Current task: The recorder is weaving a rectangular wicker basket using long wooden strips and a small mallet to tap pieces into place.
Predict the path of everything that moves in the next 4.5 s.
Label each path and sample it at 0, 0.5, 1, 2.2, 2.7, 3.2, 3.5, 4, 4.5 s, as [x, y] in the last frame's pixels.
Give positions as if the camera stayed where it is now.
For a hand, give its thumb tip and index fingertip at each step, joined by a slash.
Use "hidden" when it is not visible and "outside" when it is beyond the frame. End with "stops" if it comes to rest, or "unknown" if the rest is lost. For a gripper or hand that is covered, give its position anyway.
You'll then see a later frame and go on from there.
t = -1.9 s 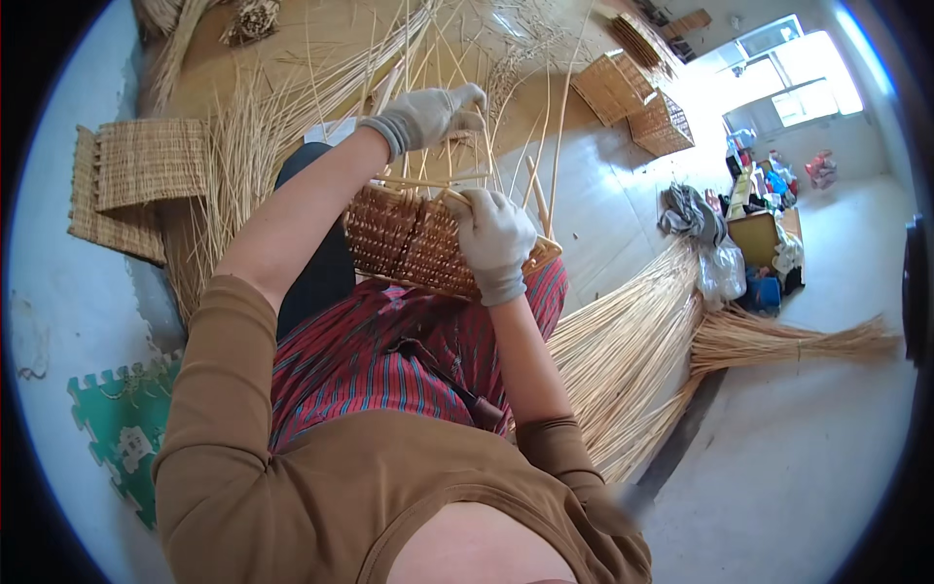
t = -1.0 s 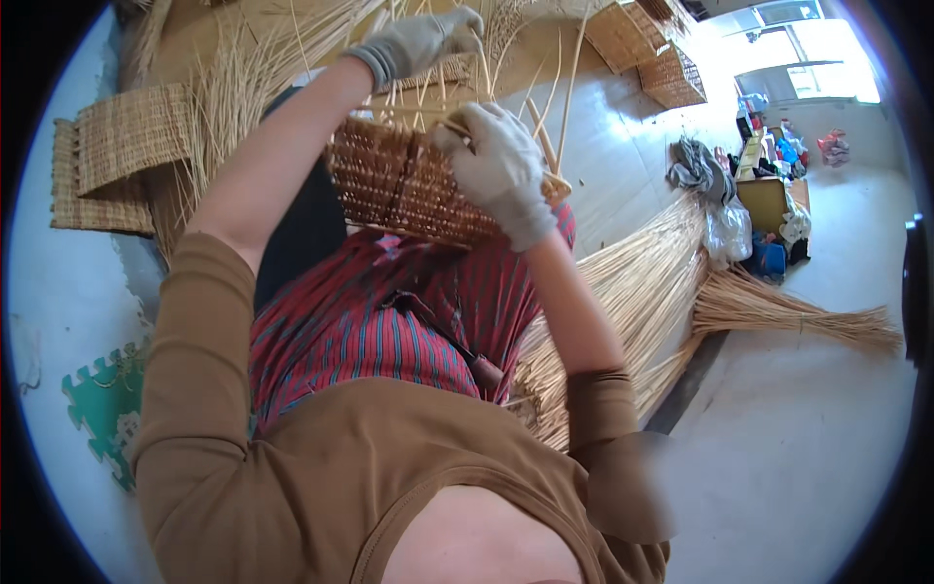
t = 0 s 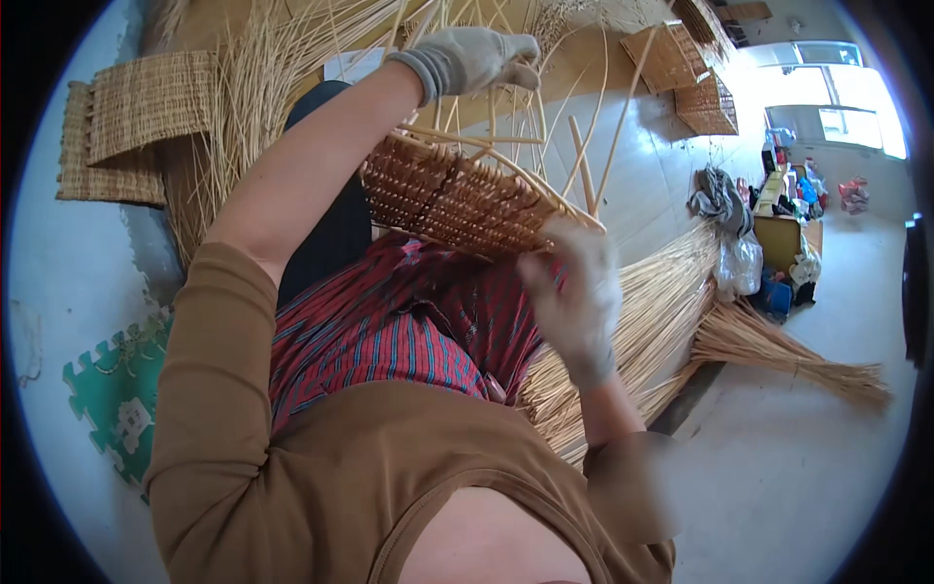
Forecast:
wooden-handled awl / mallet tool: [486, 380] [503, 363] [617, 175] [505, 109] [509, 98] [478, 92] stops
left hand: [541, 86]/[527, 62] [534, 84]/[521, 64] [537, 87]/[523, 62] [514, 109]/[529, 81] [517, 77]/[516, 66] [519, 84]/[530, 65] [540, 93]/[545, 58] [547, 89]/[541, 58] [549, 95]/[537, 68]
right hand: [526, 261]/[551, 224] [497, 383]/[507, 349] [709, 186]/[653, 131] [554, 52]/[548, 53] [575, 7]/[525, 35] outside/[445, 62] [579, 133]/[576, 135] [510, 193]/[508, 178] [533, 170]/[536, 165]

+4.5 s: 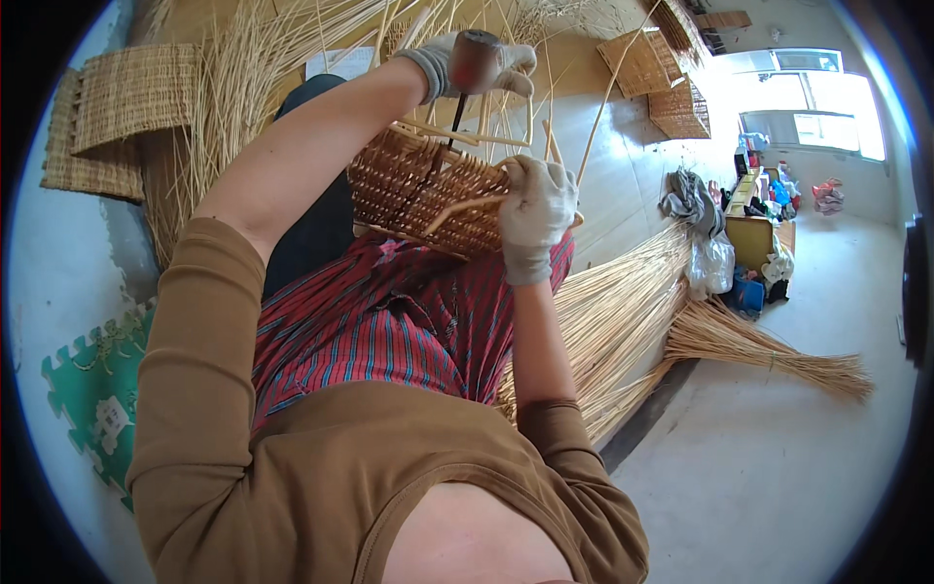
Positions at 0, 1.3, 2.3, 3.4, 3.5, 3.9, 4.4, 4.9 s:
left hand: [529, 95]/[518, 70] [519, 119]/[517, 89] [508, 127]/[499, 100] [505, 126]/[504, 106] [505, 126]/[505, 107] [502, 121]/[505, 101] [488, 110]/[484, 98] [499, 128]/[500, 127]
right hand: [512, 165]/[516, 161] [521, 174]/[506, 181] [525, 258]/[500, 221] [480, 159]/[476, 147] [479, 158]/[477, 145] [464, 161]/[477, 160] [484, 111]/[483, 97] [471, 84]/[447, 84]

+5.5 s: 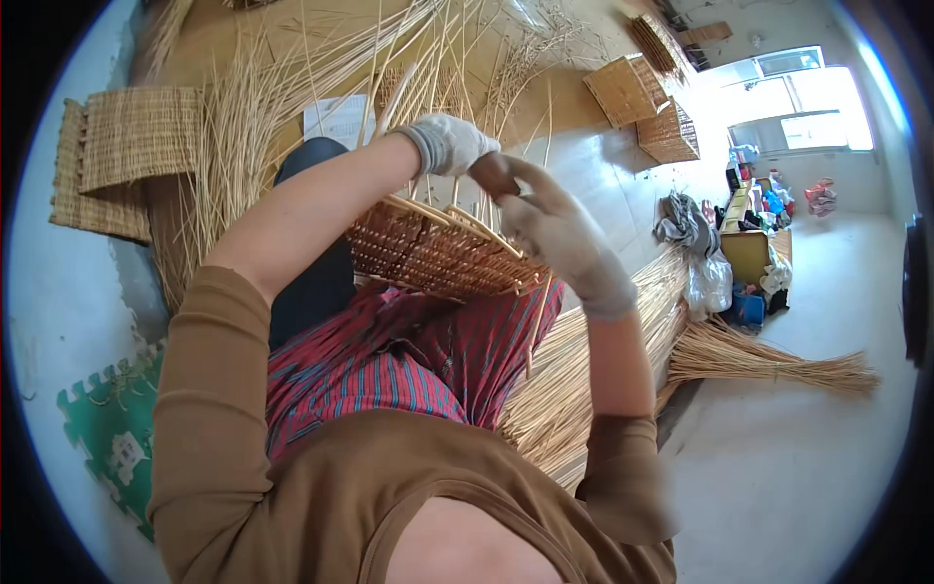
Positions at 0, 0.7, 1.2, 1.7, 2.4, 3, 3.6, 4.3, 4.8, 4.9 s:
wooden-handled awl / mallet tool: [501, 185] [501, 213] [603, 182] [545, 182] [568, 174] [554, 185] [561, 190] [516, 188] [508, 177] [508, 177]
left hand: [490, 191]/[483, 163] [491, 188]/[480, 158] [488, 192]/[479, 153] [470, 176]/[469, 155] [479, 184]/[476, 156] [478, 180]/[485, 159] [480, 179]/[484, 161] [470, 169]/[456, 165] [454, 169]/[446, 158] [472, 165]/[464, 164]
right hand: [519, 192]/[513, 154] [555, 235]/[547, 228] [619, 151]/[626, 128] [587, 166]/[528, 132] [620, 155]/[551, 145] [587, 180]/[517, 169] [599, 178]/[522, 177] [562, 147]/[524, 146] [513, 128]/[499, 181] [513, 132]/[490, 185]

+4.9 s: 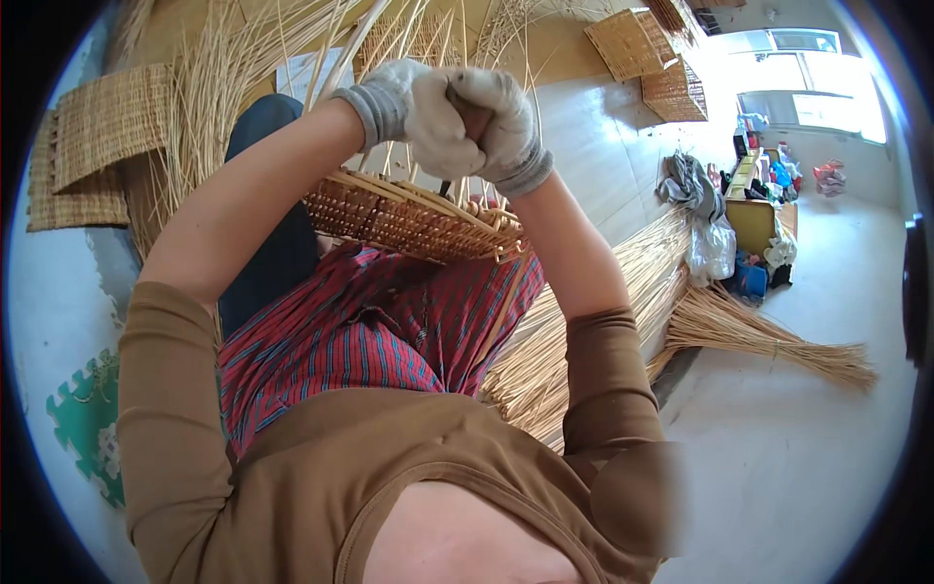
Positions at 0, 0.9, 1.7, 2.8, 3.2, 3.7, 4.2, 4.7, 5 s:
unfinished wicker basket with upright stakes: [416, 216] [402, 212] [415, 213] [407, 210] [423, 211] [422, 210] [421, 215] [420, 266] [431, 256]
wooden-handled awl / mallet tool: [473, 121] [464, 115] [464, 115] [482, 111] [533, 130] [872, 255] [631, 314] [444, 321] [447, 301]
left hand: [448, 112]/[440, 112] [447, 137]/[444, 97] [449, 120]/[441, 110] [467, 125]/[456, 101] [470, 134]/[466, 97] [472, 119]/[470, 98] [474, 130]/[471, 105] [475, 192]/[509, 163] [467, 234]/[519, 234]
right hand: [475, 65]/[448, 132] [505, 223]/[482, 187] [473, 193]/[465, 187] [481, 118]/[452, 126] [587, 156]/[558, 147] [714, 260]/[725, 235] [576, 232]/[581, 219] [469, 303]/[497, 290] [486, 296]/[497, 283]

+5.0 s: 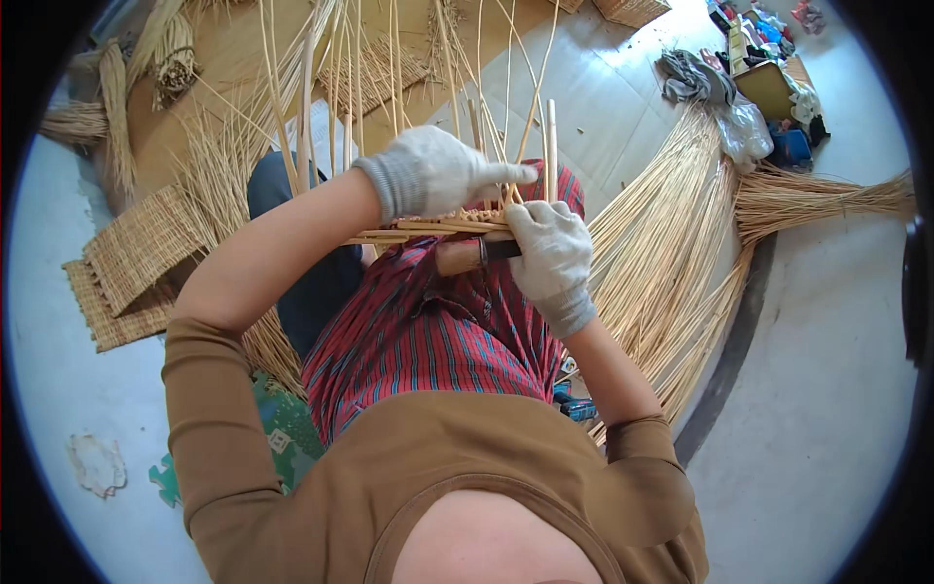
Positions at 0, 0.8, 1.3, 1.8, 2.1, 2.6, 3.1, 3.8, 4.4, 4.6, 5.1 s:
unfinished wicker basket with upright stakes: [450, 223] [430, 174] [459, 153] [474, 123] [489, 120] [485, 125] [498, 124] [504, 125] [502, 128] [508, 130] [502, 137]
wooden-handled awl / mallet tool: [476, 254] [520, 181] [558, 177] [619, 94] hidden [600, 76] hidden hidden outside [888, 170] [704, 190]
left hand: [473, 193]/[520, 173] [513, 6]/outside outside outside outside outside outside outside outside outside outside
right hand: [514, 239]/[516, 221] [578, 178]/[567, 138] [622, 176]/[620, 146] [664, 149]/[649, 133] [860, 178]/[859, 120] [686, 158]/[682, 103] unknown

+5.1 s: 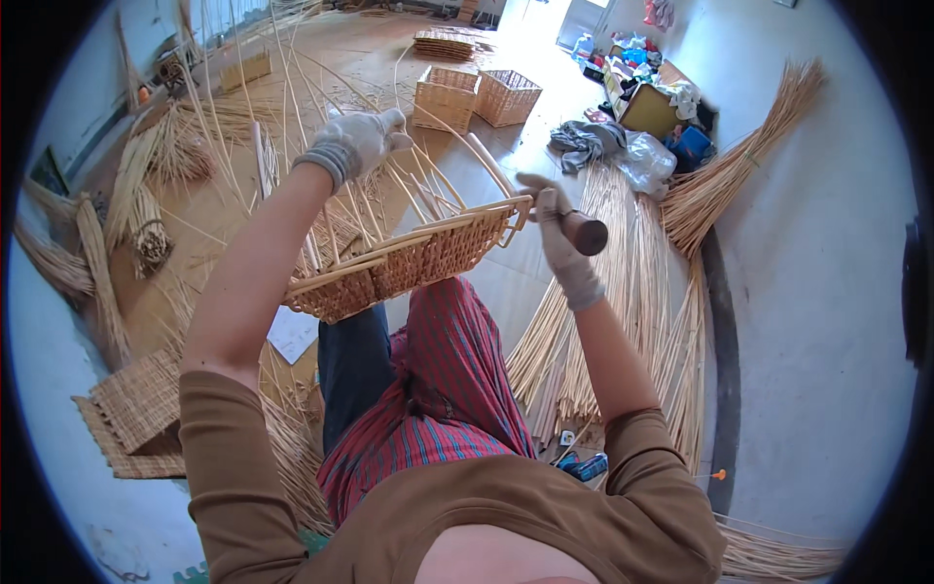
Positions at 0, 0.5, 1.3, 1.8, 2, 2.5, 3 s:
unfinished wicker basket with upright stakes: [412, 260] [407, 257] [487, 331] [497, 347] [497, 341] [503, 342] [463, 342]
wooden-handled awl / mallet tool: [578, 229] [579, 226] [651, 393] [581, 478] [576, 455] [592, 432] [534, 435]
left hand: [403, 137]/[396, 120] [401, 147]/[395, 125] [427, 392]/[435, 369] [443, 379]/[443, 361] [421, 353]/[416, 347] [218, 269]/[214, 258] [392, 384]/[421, 368]
right hand: [545, 194]/[522, 189] [533, 192]/[502, 192] [645, 340]/[647, 309] [600, 426]/[595, 412] [593, 406]/[598, 387] [595, 385]/[597, 361] [518, 409]/[535, 399]

